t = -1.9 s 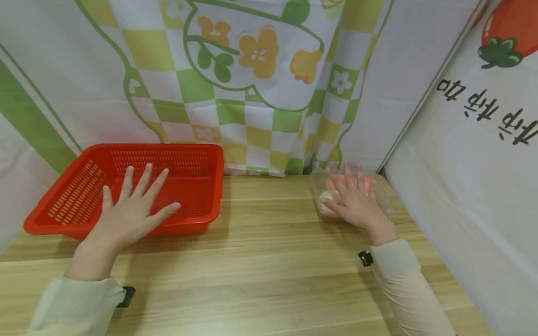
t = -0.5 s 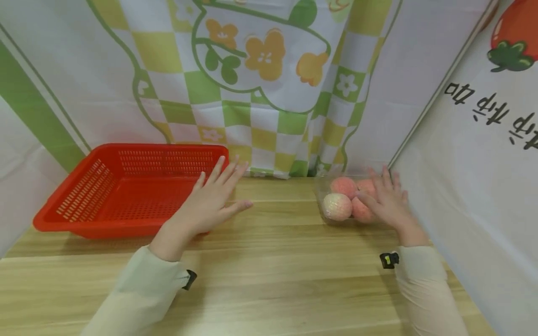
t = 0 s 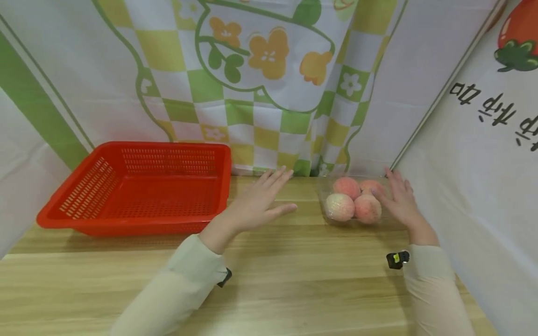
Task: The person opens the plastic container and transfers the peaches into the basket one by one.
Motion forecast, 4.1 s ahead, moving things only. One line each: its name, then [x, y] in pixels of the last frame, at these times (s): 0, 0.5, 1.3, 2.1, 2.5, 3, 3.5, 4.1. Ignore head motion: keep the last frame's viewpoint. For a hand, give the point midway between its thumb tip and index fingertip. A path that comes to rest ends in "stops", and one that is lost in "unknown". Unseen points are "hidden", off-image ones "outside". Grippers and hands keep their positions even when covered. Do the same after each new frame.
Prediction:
clear plastic clamshell container: [355, 196] [355, 196] [357, 197] [358, 198] [356, 197] [348, 191] [325, 185] [299, 191]
cream and pink peach: [340, 207] [340, 207] [339, 208] [338, 207] [335, 206] [326, 199] [305, 195] [278, 203]
cream and pink peach: [367, 209] [367, 209] [367, 210] [366, 209] [363, 209] [356, 203] [334, 198] [308, 202]
pink peach: [346, 189] [346, 189] [346, 190] [345, 190] [344, 189] [336, 182] [315, 176] [289, 182]
pink peach: [371, 191] [371, 191] [371, 191] [371, 192] [370, 192] [363, 185] [342, 178] [316, 182]
left hand: [286, 188] [299, 192] [315, 199] [321, 205] [318, 204] [307, 196] [285, 194] [258, 201]
right hand: [371, 176] [377, 179] [377, 193] [374, 198] [372, 199] [364, 192] [343, 187] [316, 190]

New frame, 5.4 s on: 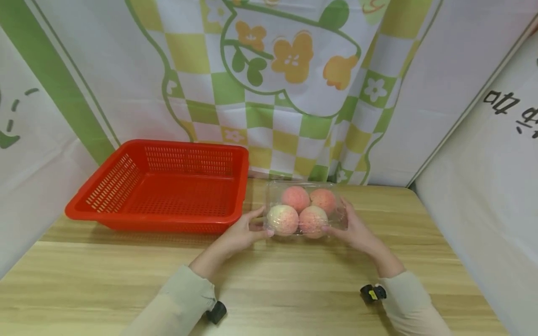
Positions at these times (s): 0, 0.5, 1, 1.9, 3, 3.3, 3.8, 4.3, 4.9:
left hand: [262, 217] [262, 218] [262, 226] [264, 235] [265, 232] [266, 231] stops
right hand: [323, 209] [291, 207] [269, 216] [271, 218] [277, 217] [294, 209] [321, 210] [328, 210] [328, 209]

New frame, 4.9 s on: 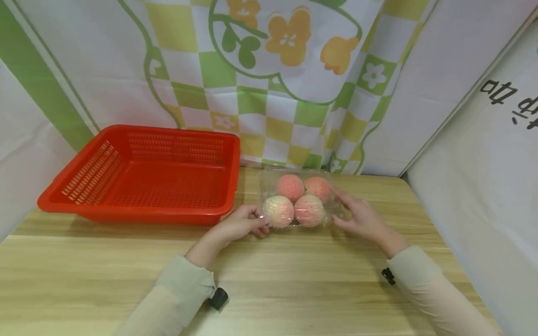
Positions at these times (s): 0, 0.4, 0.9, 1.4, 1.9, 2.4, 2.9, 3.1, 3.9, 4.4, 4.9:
clear plastic clamshell container: [302, 198] [301, 198] [300, 197] [301, 197] [301, 196] [300, 196] [299, 188] [300, 186] [299, 183] stops
right hand: [322, 200] [322, 202] [324, 201] [323, 201] [327, 195] [330, 184] [333, 161] [333, 155] [332, 144] [350, 159] [334, 185]

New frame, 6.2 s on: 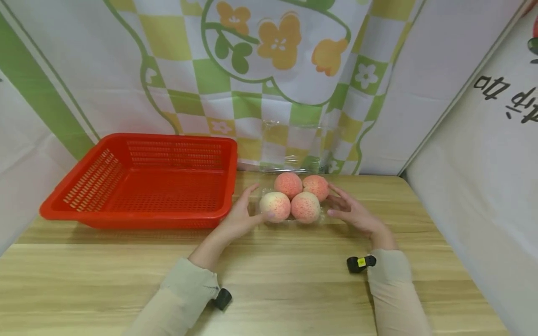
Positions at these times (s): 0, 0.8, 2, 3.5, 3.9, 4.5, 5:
cream and pink peach: [275, 207] [275, 207] [272, 205] [277, 199] [278, 197] [273, 186] [248, 179]
left hand: [260, 196] [275, 194] [273, 202] [272, 194] [274, 193] [267, 181] [240, 174]

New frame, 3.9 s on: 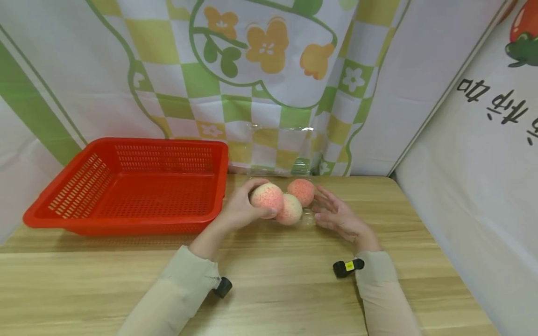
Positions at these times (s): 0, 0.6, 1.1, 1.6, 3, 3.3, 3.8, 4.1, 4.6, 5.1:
cream and pink peach: [267, 200] [260, 189] [232, 182] [186, 175] [164, 202] [173, 204] stops
left hand: [265, 195] [257, 184] [230, 177] [183, 168] [165, 195] [166, 193] [168, 184] [172, 178] [193, 176] [224, 183]

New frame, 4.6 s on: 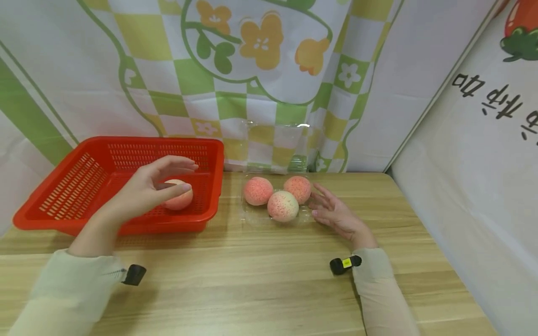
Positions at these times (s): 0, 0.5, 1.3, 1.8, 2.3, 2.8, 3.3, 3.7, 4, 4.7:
left hand: [188, 175] [219, 181] [268, 196] [272, 197] [275, 201] [281, 201] [282, 201] [283, 200] stops

